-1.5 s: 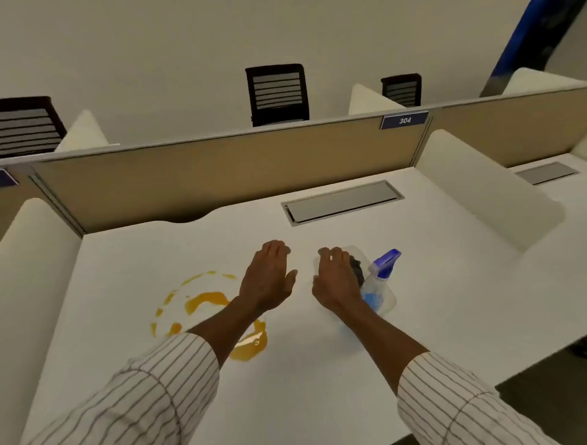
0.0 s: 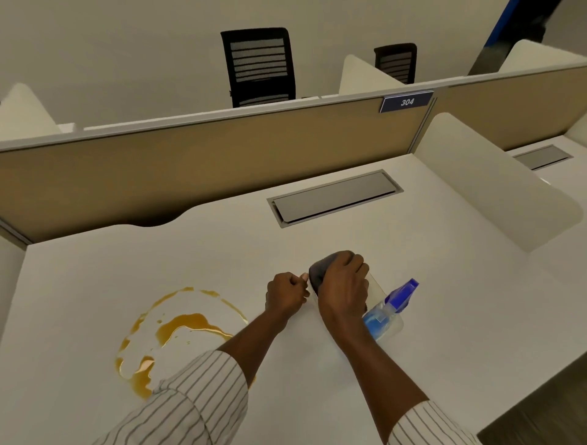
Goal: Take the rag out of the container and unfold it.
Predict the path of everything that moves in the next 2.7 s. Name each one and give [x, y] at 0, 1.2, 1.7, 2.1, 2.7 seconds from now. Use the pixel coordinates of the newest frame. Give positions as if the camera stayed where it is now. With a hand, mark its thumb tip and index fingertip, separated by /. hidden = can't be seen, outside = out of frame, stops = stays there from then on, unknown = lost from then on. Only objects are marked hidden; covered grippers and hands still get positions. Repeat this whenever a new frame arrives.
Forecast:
dark gray rag with green lining: [325, 272] outside outside outside outside
left hand: [307, 274]/[305, 290] outside/[161, 423] [156, 433]/[105, 393] [103, 430]/[142, 405] [83, 418]/[132, 381]
right hand: [325, 277]/[349, 258] [204, 402]/[200, 404] outside/[185, 403] [215, 415]/[200, 386] [242, 389]/[229, 376]

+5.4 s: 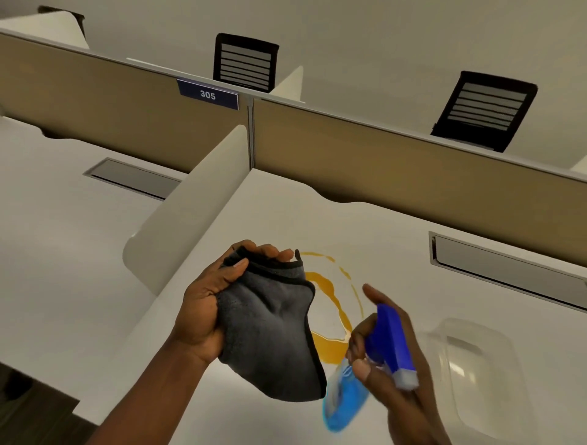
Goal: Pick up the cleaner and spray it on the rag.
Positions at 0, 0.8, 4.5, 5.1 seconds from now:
dark gray rag with green lining: [270, 325] [161, 344] [233, 299] [262, 314]
spray bottle of blue cleaner: [362, 376] [269, 333] [331, 365] [408, 355]
left hand: [255, 260]/[266, 250] [123, 288]/[131, 271] [213, 242]/[228, 232] unknown
right hand: [343, 369]/[344, 327] [247, 345]/[272, 286] [300, 326]/[309, 303] unknown

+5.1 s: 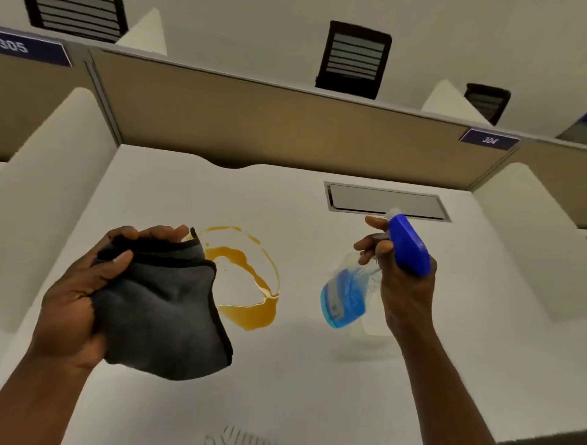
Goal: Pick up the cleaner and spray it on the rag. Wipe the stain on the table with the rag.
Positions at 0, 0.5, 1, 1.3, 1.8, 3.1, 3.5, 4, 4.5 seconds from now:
dark gray rag with green lining: [150, 313] [183, 314] [187, 315] [185, 315] [188, 326] [316, 300] [285, 324] [282, 328] [259, 331]
spray bottle of blue cleaner: [313, 298] [350, 279] [341, 267] [337, 267] [342, 263] stops

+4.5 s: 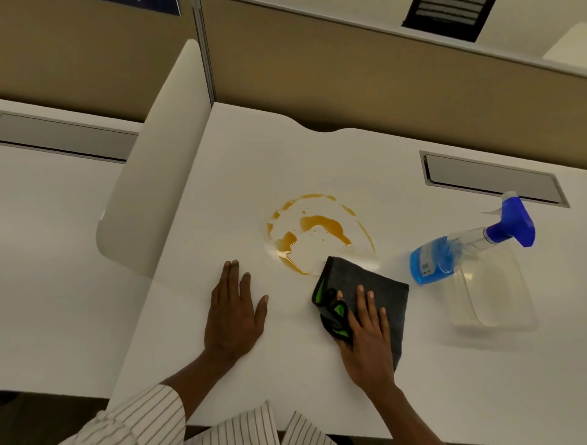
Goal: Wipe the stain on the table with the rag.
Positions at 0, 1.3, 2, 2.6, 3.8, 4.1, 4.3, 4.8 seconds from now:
dark gray rag with green lining: [363, 305] [359, 268] [370, 250] [373, 260] [352, 210] [316, 217] [322, 215] [298, 227]
right hand: [335, 332]/[345, 295] [334, 295]/[340, 260] [339, 266]/[349, 240] [347, 281]/[353, 251] [330, 224]/[333, 207] [301, 240]/[296, 218] [309, 234]/[305, 213] [287, 255]/[279, 231]

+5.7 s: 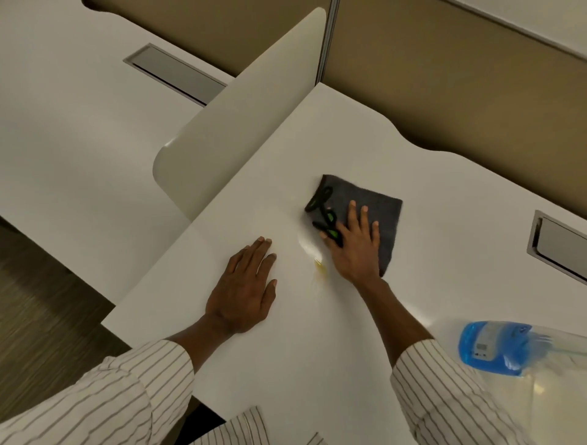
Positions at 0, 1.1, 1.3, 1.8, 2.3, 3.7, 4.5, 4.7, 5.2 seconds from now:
dark gray rag with green lining: [356, 218] [391, 247] [357, 244] [329, 231] [355, 176] [326, 258] [450, 245] [445, 262] [385, 348]
right hand: [324, 236]/[332, 213] [357, 263]/[367, 237] [327, 266]/[335, 236] [302, 256]/[307, 226] [327, 191]/[336, 170] [297, 281]/[307, 244] [412, 246]/[430, 233] [401, 259]/[423, 244] [346, 371]/[365, 333]

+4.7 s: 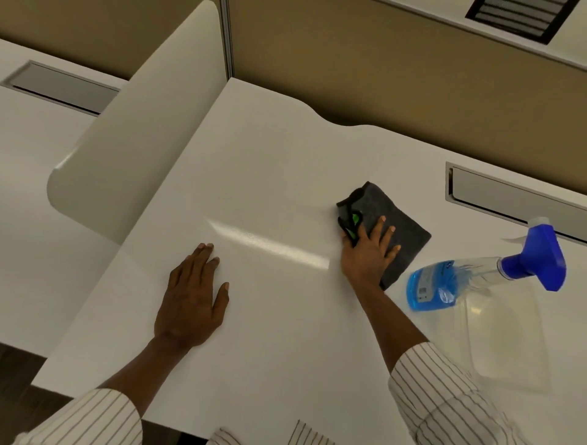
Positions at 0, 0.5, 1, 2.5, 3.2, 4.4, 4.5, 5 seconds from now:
dark gray rag with green lining: [383, 231] [344, 322] [326, 272] [341, 324] [309, 233] [299, 235] [315, 232] [332, 283]
left hand: [224, 284]/[215, 261] [226, 286]/[217, 263] [225, 286]/[217, 262] [208, 312]/[197, 281] stops
right hand: [346, 237]/[363, 220] [314, 354]/[323, 313] [297, 294]/[304, 262] [304, 342]/[319, 313] [287, 257]/[292, 233] [282, 263]/[283, 231] [295, 256]/[300, 228] [300, 301]/[312, 272]

